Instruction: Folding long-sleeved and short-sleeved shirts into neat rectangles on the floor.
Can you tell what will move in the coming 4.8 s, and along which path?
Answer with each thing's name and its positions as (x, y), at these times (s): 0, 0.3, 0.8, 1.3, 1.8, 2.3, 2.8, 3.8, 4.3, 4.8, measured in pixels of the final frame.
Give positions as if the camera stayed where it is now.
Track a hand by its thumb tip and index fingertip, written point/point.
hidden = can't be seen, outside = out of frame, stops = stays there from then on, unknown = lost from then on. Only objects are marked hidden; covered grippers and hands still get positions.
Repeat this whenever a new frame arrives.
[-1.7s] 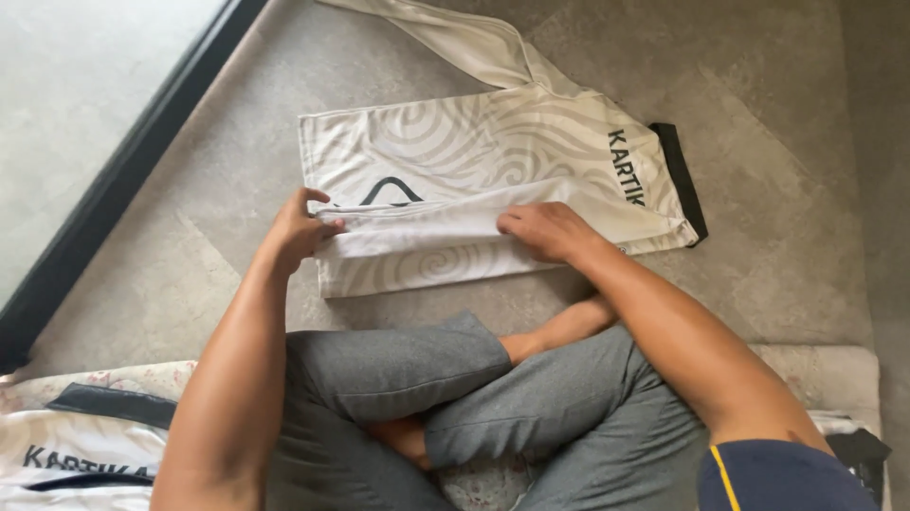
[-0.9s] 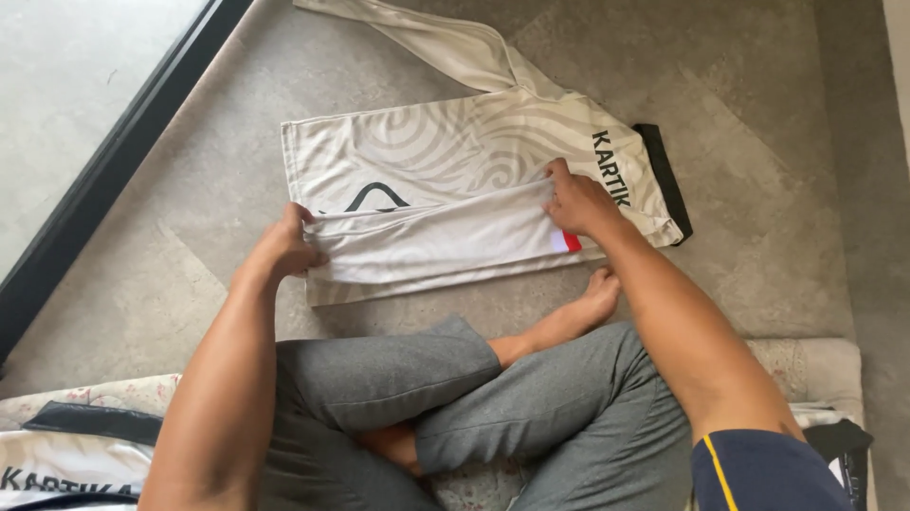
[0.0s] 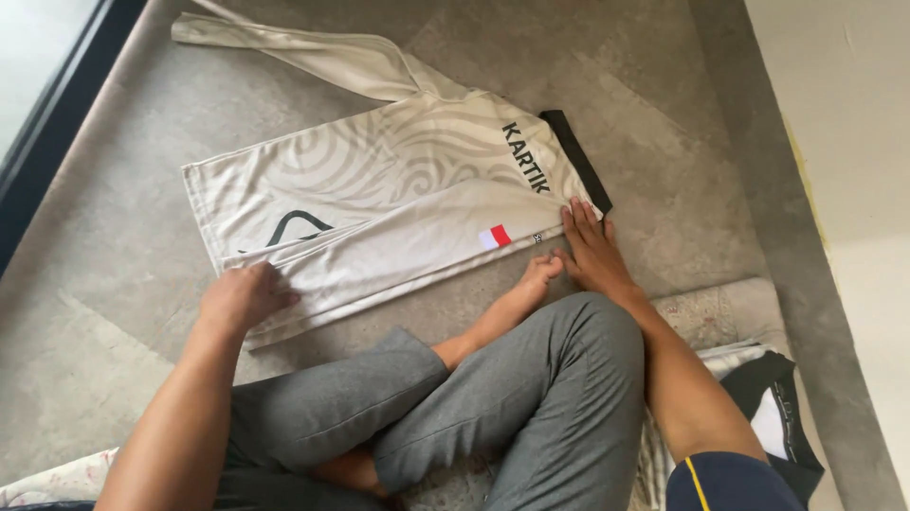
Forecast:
white long-sleeved shirt with black collar: (405, 206) (407, 218) (386, 213) (385, 205) (378, 204) (380, 199) (379, 198) (388, 210) stops
left hand: (292, 300)/(270, 290) (290, 311)/(270, 294) (237, 231)/(214, 210) (200, 176)/(194, 167) (212, 188)/(206, 179) (194, 164)/(192, 161) (185, 159)/(181, 154) stops
right hand: (556, 251)/(563, 209) (560, 254)/(561, 223) (553, 161)/(546, 158) (474, 107)/(469, 103) (451, 137)/(448, 117) (511, 86)/(506, 77) (484, 69)/(501, 45) (517, 112)/(517, 106) (528, 128)/(521, 83) (527, 97)/(530, 90)

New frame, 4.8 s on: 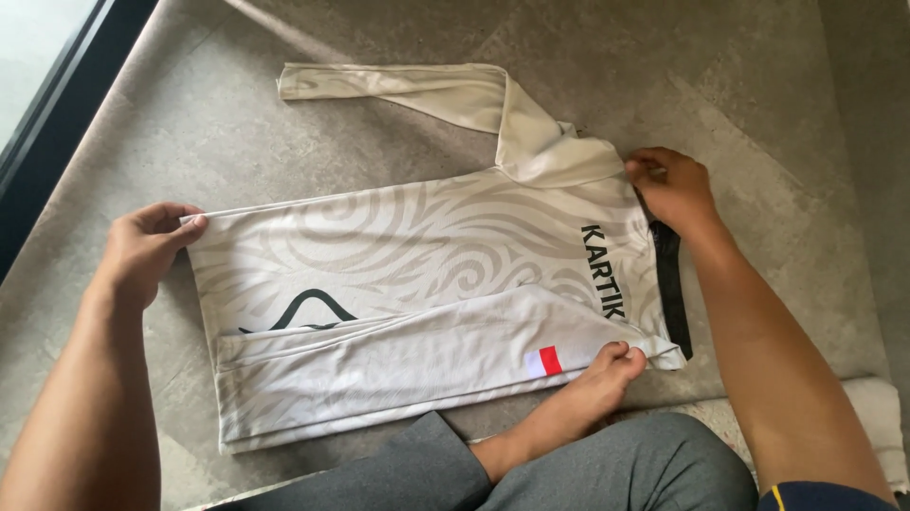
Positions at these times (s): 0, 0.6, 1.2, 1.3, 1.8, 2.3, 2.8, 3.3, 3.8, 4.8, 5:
white long-sleeved shirt with black collar: (441, 295) (441, 300) (438, 332) (440, 331) (443, 352) (456, 344) stops
left hand: (204, 225)/(199, 215) (171, 251)/(171, 241) (270, 338)/(256, 318) (278, 339)/(265, 318) (281, 334)/(271, 324) (283, 335)/(274, 323) (273, 354)/(267, 324) (246, 331)/(248, 318) (262, 360)/(259, 344) (235, 319)/(221, 304) (232, 320)/(224, 314)
right hand: (632, 171)/(636, 160) (645, 184)/(645, 176) (543, 195)/(570, 160) (529, 181)/(565, 138) (556, 350)/(545, 331) (495, 304)/(483, 292) (619, 256)/(640, 221) (658, 266)/(678, 223) (663, 269)/(649, 272) (650, 252)/(654, 233) (673, 241)/(674, 238)

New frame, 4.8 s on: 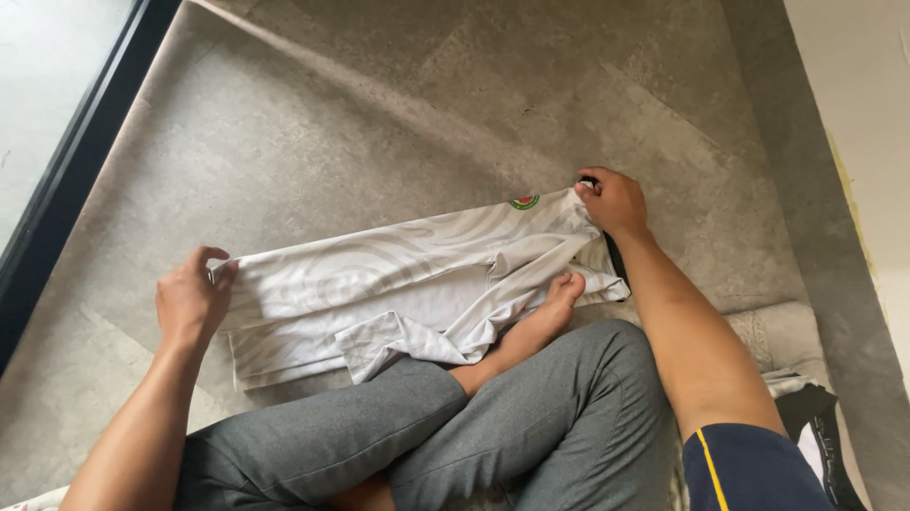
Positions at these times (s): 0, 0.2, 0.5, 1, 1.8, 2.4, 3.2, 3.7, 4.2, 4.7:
white long-sleeved shirt with black collar: (427, 281) (429, 280) (427, 278) (429, 280) (418, 285) (418, 269) (410, 257) stops
left hand: (234, 267)/(221, 256) (231, 268)/(223, 266) (228, 270)/(224, 265) (238, 269)/(218, 253) (265, 313)/(258, 306) (305, 298)/(277, 242) (296, 301)/(280, 245) (293, 287)/(284, 283) (291, 287)/(278, 285) (303, 291)/(279, 236)
right hand: (581, 190)/(583, 175) (598, 180)/(599, 179) (585, 188)/(583, 183) (596, 191)/(600, 171) (587, 237)/(609, 184) (510, 225)/(531, 186) (524, 220)/(556, 164) (566, 185)/(587, 158) (572, 195)/(589, 162) (530, 193)/(548, 161)

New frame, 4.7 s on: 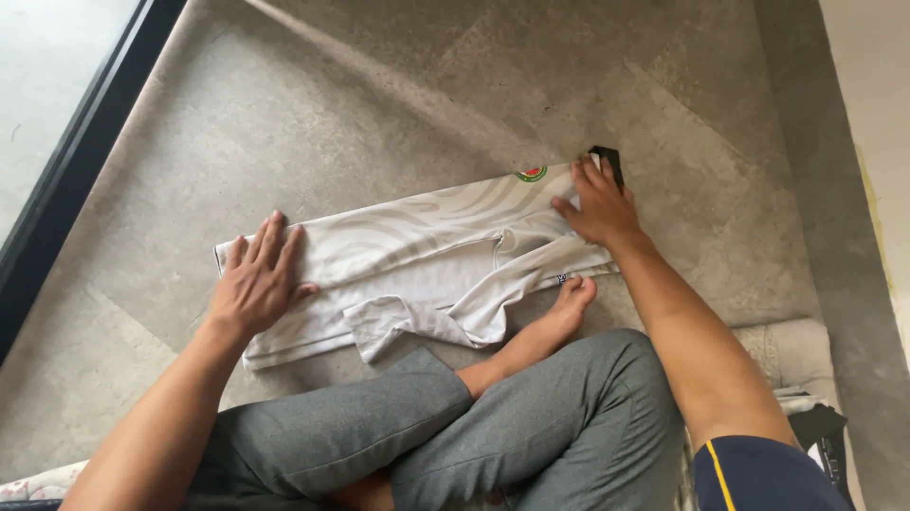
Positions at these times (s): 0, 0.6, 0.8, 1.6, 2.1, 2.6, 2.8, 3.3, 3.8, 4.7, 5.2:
left hand: (319, 286)/(298, 229) (328, 300)/(305, 237) (381, 311)/(377, 279) (447, 390)/(439, 371) (436, 384)/(438, 323) (357, 362)/(367, 334) (294, 319)/(322, 298) (299, 309)/(288, 305) (290, 315)/(282, 308) (246, 279)/(227, 271) (219, 268)/(210, 262)
right hand: (555, 198)/(576, 165) (576, 179)/(591, 156) (574, 199)/(573, 189) (569, 245)/(568, 235) (553, 249)/(558, 244) (563, 206)/(564, 199) (560, 203)/(564, 197) (557, 208)/(556, 206) (542, 203)/(547, 189) (562, 182)/(568, 182) (571, 184)/(578, 179)

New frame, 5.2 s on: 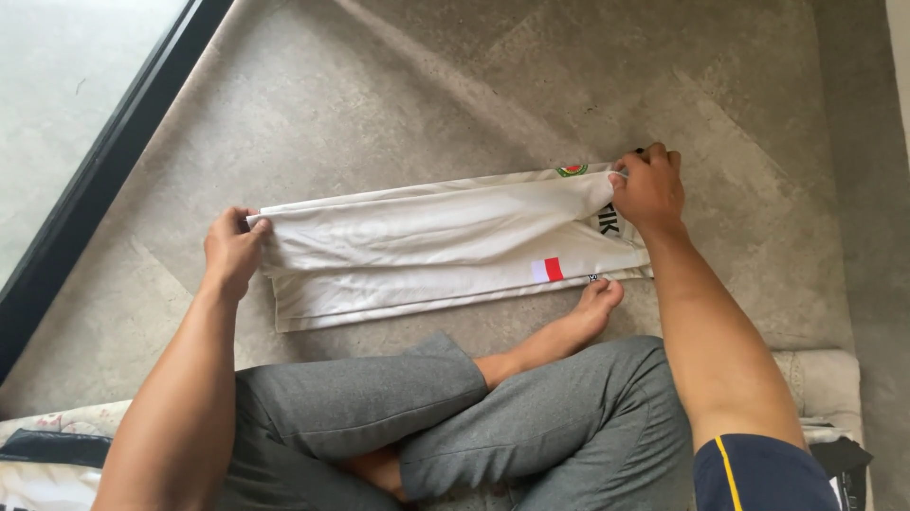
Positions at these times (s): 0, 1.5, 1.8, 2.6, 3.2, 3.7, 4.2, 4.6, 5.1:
white long-sleeved shirt with black collar: (461, 241) (502, 222) (506, 227) (502, 233) (501, 232) (506, 238) stops
left hand: (268, 225)/(260, 219) (313, 249)/(288, 201) (323, 253)/(308, 214) (324, 248)/(332, 242) (331, 247)/(336, 239) (333, 249)/(330, 234) (328, 247)/(326, 233) (333, 263)/(337, 249) (367, 269)/(350, 210)
right hand: (616, 180)/(624, 175) (611, 167)/(628, 137) (569, 173)/(584, 132) (531, 206)/(536, 169) (516, 214)/(515, 177) (436, 267)/(421, 232) (460, 230)/(454, 226) (465, 237)/(461, 235) (468, 231)/(468, 195)

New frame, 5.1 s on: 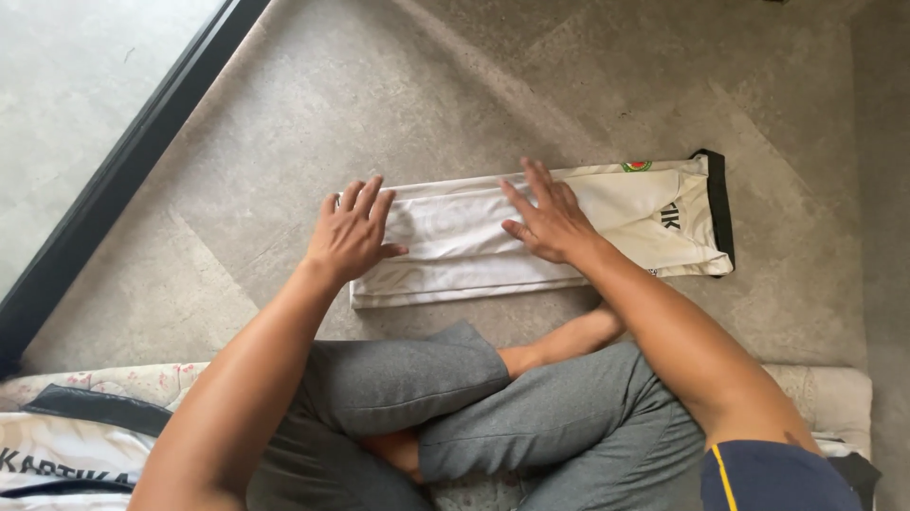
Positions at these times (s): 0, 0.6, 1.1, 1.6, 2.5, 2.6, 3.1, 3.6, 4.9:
white long-sleeved shirt with black collar: (537, 231) (541, 231) (555, 232) (555, 228) (557, 224) (559, 225) (561, 226) (558, 229) (574, 218)
left hand: (401, 252)/(388, 193) (393, 256)/(369, 185) (390, 260)/(363, 182) (388, 255)/(352, 255) (403, 247)/(373, 239) (403, 248)/(376, 236) (408, 237)/(368, 238) (408, 241)/(383, 235) (425, 238)/(408, 227)
right hand: (504, 220)/(504, 186) (609, 193)/(637, 171) (623, 195)/(652, 170) (589, 175)/(608, 143) (431, 241)/(440, 218) (426, 241)/(436, 218) (427, 237)/(433, 216) (410, 253)/(415, 223) (473, 222)/(484, 213)

